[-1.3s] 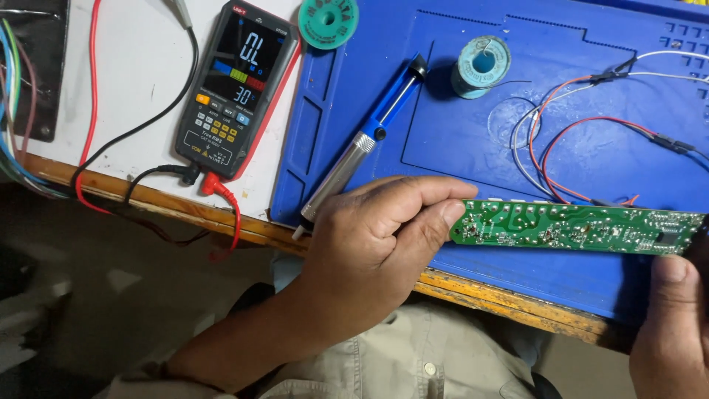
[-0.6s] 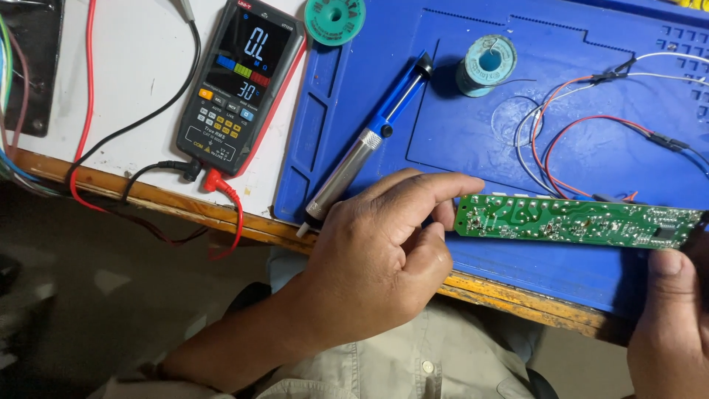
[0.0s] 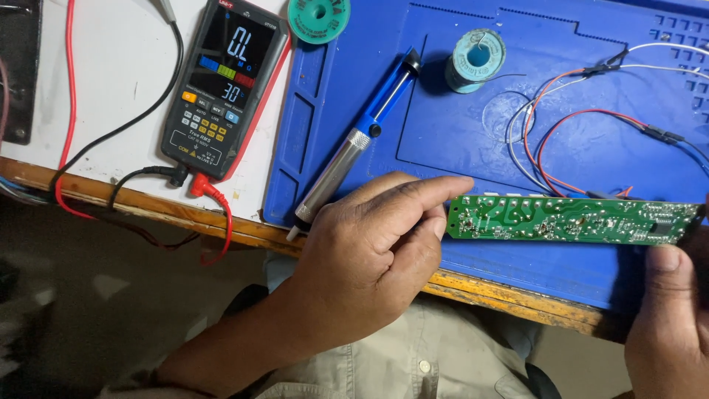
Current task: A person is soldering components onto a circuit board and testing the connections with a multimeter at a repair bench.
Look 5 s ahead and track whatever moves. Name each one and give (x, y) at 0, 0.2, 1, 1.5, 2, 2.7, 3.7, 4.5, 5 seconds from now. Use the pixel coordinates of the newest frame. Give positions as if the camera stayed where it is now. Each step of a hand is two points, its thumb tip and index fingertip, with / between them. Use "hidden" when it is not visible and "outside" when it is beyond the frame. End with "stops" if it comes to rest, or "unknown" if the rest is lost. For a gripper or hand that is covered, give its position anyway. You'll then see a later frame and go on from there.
long circuit board: (574, 221) (574, 220) (571, 219) (569, 218) (572, 217) (556, 241) (516, 246) (542, 234) (552, 233)
thin wires with potentiometers: (604, 68) (604, 68) (604, 68) (604, 68) (604, 68) (604, 68) (604, 68) outside outside
left hand: (434, 217)/(467, 183) (436, 221)/(467, 183) (434, 227)/(469, 176) (457, 240)/(466, 174) (467, 240)/(469, 178) (450, 253)/(448, 233) (356, 295)/(396, 251) (482, 269)/(479, 232) (488, 266)/(499, 238)
right hand: (671, 246)/(663, 199) (671, 250)/(695, 198) (670, 251)/outside (673, 251)/outside (676, 252)/outside (672, 259)/(704, 276) outside outside outside

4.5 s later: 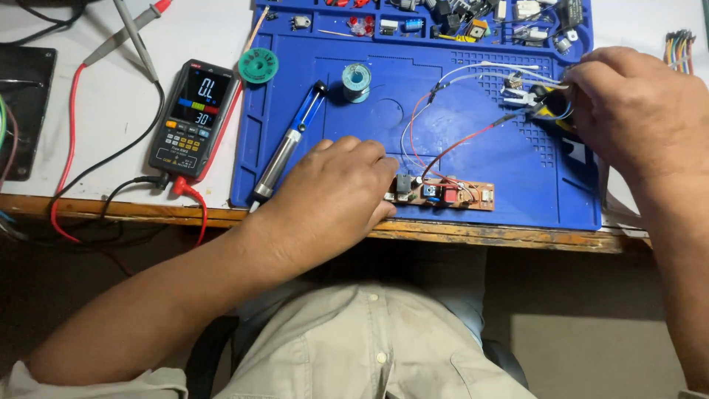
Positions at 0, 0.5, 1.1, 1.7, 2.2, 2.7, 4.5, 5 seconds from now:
long circuit board: (432, 193) (433, 186) (412, 178) (404, 182) stops
thin wires with potentiometers: (493, 72) (608, 103) (477, 87) (468, 87) stops
left hand: (390, 213)/(380, 184) (387, 201)/(385, 176) (376, 209)/(361, 182) (103, 323)/(140, 244) (542, 301)/(567, 268) outside unknown
right hand: (576, 80)/(576, 75) outside/(695, 46) (529, 140)/(533, 137) unknown

